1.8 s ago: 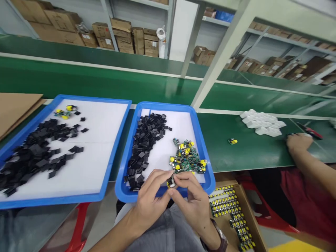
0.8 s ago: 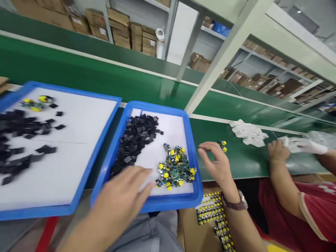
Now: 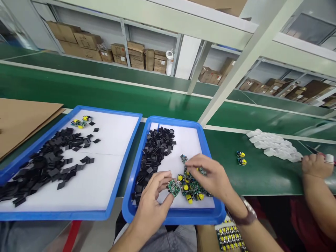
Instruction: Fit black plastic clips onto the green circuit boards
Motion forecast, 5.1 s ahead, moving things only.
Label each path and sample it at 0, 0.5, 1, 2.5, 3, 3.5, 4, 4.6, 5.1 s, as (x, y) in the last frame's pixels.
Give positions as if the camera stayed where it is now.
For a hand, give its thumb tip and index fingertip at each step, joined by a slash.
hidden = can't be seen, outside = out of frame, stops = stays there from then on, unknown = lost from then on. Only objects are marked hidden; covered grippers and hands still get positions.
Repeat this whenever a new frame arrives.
green circuit board with yellow component: (174, 187) (181, 195) (184, 198) (182, 200) (180, 195) (177, 199) (179, 197) (184, 217) (183, 220)
black plastic clip: (187, 167) (194, 197) (192, 198) (190, 199) (187, 195) (184, 198) (186, 196) (192, 218) (189, 219)
left hand: (170, 191)/(172, 175) (185, 206)/(186, 185) (189, 207)/(189, 191) (183, 206)/(190, 192) (182, 203)/(187, 192) (179, 205)/(183, 193) (183, 204)/(187, 193) (192, 228)/(197, 209) (190, 228)/(196, 210)
right hand: (189, 165)/(184, 162) (199, 200)/(195, 195) (196, 205)/(193, 201) (192, 200)/(192, 200) (190, 202)/(188, 191) (185, 209)/(184, 197) (191, 207)/(187, 198) (198, 224)/(191, 203) (190, 220)/(189, 203)

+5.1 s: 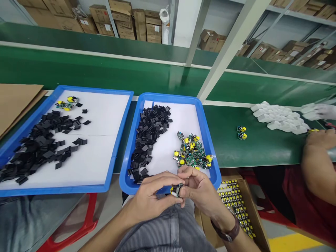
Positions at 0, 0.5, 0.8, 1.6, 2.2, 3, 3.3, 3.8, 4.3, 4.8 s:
green circuit board with yellow component: (175, 190) (222, 146) (237, 139) (240, 134) stops
green circuit board with yellow component: hidden hidden hidden hidden (162, 168) (173, 166) (171, 158) (180, 169) (180, 171) (177, 168)
black plastic clip: hidden hidden hidden (161, 130) (165, 144) (191, 172) (195, 172) (186, 170) (181, 173) (179, 169)
left hand: (180, 197)/(185, 182) (178, 172)/(181, 154) (166, 171)/(169, 157) (165, 168)/(171, 162) (161, 156)/(161, 149) (177, 168)/(181, 167) (169, 165)/(174, 152) (174, 173)/(177, 161) (178, 178)/(179, 169) (177, 176)/(178, 161)
right hand: (180, 191)/(180, 177) (224, 149)/(220, 143) (242, 132)/(247, 131) (161, 131)/(159, 133) (164, 141)/(163, 139) (193, 172)/(193, 173) (199, 172)/(198, 167) (190, 172)/(187, 170) (184, 174)/(180, 174) (183, 175)/(181, 166)

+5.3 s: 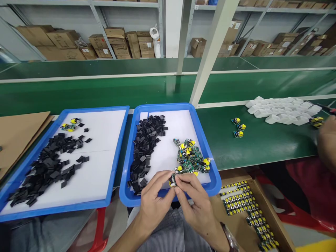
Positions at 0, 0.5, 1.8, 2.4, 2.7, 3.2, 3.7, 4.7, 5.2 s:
green circuit board with yellow component: (172, 181) (219, 152) (232, 133) stops
green circuit board with yellow component: hidden hidden (173, 176) (166, 170) (171, 175) (174, 178) (174, 179) (173, 184) (177, 196)
black plastic clip: hidden hidden (164, 130) (186, 171) (178, 176) (177, 178) (178, 176) (178, 184) (182, 196)
left hand: (172, 184)/(176, 174) (174, 179)/(175, 161) (168, 181)/(174, 177) (165, 176)/(168, 160) (171, 181)/(170, 166) (174, 186)/(173, 173) (176, 186)/(176, 171) (176, 189)/(178, 175) (180, 203)/(186, 186)
right hand: (181, 190)/(174, 179) (224, 152)/(218, 152) (166, 130)/(164, 132) (188, 173)/(184, 170) (182, 178)/(178, 177) (181, 182)/(176, 182) (180, 180)/(178, 173) (182, 190)/(180, 183) (183, 201)/(185, 191)

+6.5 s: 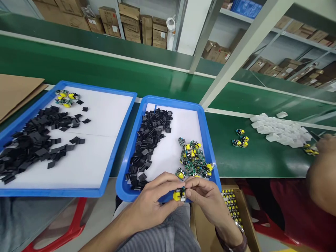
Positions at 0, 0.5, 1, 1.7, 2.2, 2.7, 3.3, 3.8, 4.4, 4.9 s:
green circuit board with yellow component: (179, 195) (177, 192) (179, 194) (179, 190) (178, 191) (178, 191) (179, 199) (185, 183) (231, 135) (234, 138)
green circuit board with yellow component: (181, 174) (181, 174) (181, 174) (181, 174) (181, 174) (181, 174) (181, 174) (180, 172) (180, 171) (175, 178)
black plastic clip: (183, 193) (182, 191) (183, 193) (184, 190) (183, 190) (183, 191) (185, 199) (187, 181) hidden hidden
left hand: (180, 201)/(189, 185) (179, 199)/(187, 183) (179, 198)/(190, 184) (180, 198)/(187, 183) (179, 197)/(187, 183) (179, 196)/(187, 183) (184, 207)/(192, 191) (181, 186)/(189, 171) (176, 174)/(182, 164) (168, 181)/(177, 174)
right hand: (186, 193)/(185, 191) (186, 192)/(185, 190) (185, 192)/(185, 192) (187, 189)/(189, 191) (186, 190)/(189, 194) (185, 190)/(187, 192) (187, 201)/(190, 193) (190, 187)/(192, 172) (231, 133)/(232, 129) (166, 131)/(166, 129)

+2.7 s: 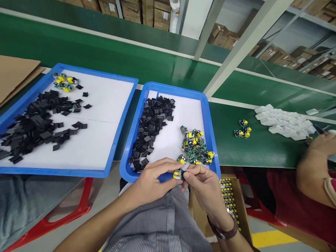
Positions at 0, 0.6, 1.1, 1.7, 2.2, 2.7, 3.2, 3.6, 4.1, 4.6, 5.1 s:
green circuit board with yellow component: (178, 174) (180, 181) (185, 166) (233, 125) (236, 127) stops
green circuit board with yellow component: (182, 160) (182, 160) (181, 159) (180, 157) (175, 163) (168, 149) (181, 161) (181, 161) (181, 161) (181, 161) (182, 167)
black plastic clip: (183, 174) (185, 181) (187, 165) hidden hidden hidden hidden hidden hidden hidden hidden
black plastic clip: hidden hidden hidden hidden (168, 118) (184, 134) (185, 160) (182, 161) (182, 161) (181, 160) (184, 165)
left hand: (179, 179)/(187, 167) (184, 188)/(192, 174) (181, 170)/(190, 155) (177, 161)/(182, 151) (169, 167)/(177, 160) (164, 152)/(169, 142) (178, 166)/(179, 153) (178, 167)/(181, 157) (178, 167)/(184, 157) (180, 166)/(185, 154) (179, 171)/(187, 159)
right hand: (185, 174)/(187, 176) (186, 183)/(190, 176) (190, 170)/(193, 157) (233, 123)/(235, 119) (167, 119)/(167, 117) (187, 133)/(182, 130) (189, 164)/(186, 162) (187, 163)/(184, 163) (186, 164)/(183, 165) (183, 161)/(182, 163) (186, 165)/(185, 166)

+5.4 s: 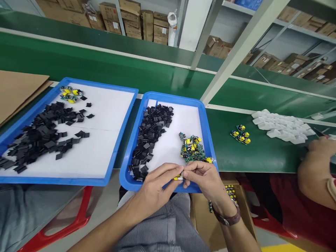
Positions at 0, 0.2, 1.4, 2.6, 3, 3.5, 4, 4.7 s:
green circuit board with yellow component: (178, 176) (176, 176) (177, 181) (237, 131) stops
green circuit board with yellow component: hidden hidden hidden (178, 156) (172, 166) (166, 162) (178, 162) (177, 171)
black plastic clip: hidden hidden hidden hidden (164, 125) (166, 124) (193, 164) (185, 171)
left hand: (178, 180)/(187, 167) (179, 181)/(185, 166) (180, 188)/(187, 175) (170, 164)/(182, 158) (170, 169)/(172, 165) (167, 163)/(173, 154) (176, 167)/(178, 153) (179, 175)/(183, 170)
right hand: (183, 174)/(183, 173) (184, 176)/(182, 170) (182, 184)/(186, 177) (206, 122)/(205, 118) (164, 127)/(164, 125) (168, 126)/(164, 128) (193, 166)/(193, 161) (187, 172)/(185, 169)

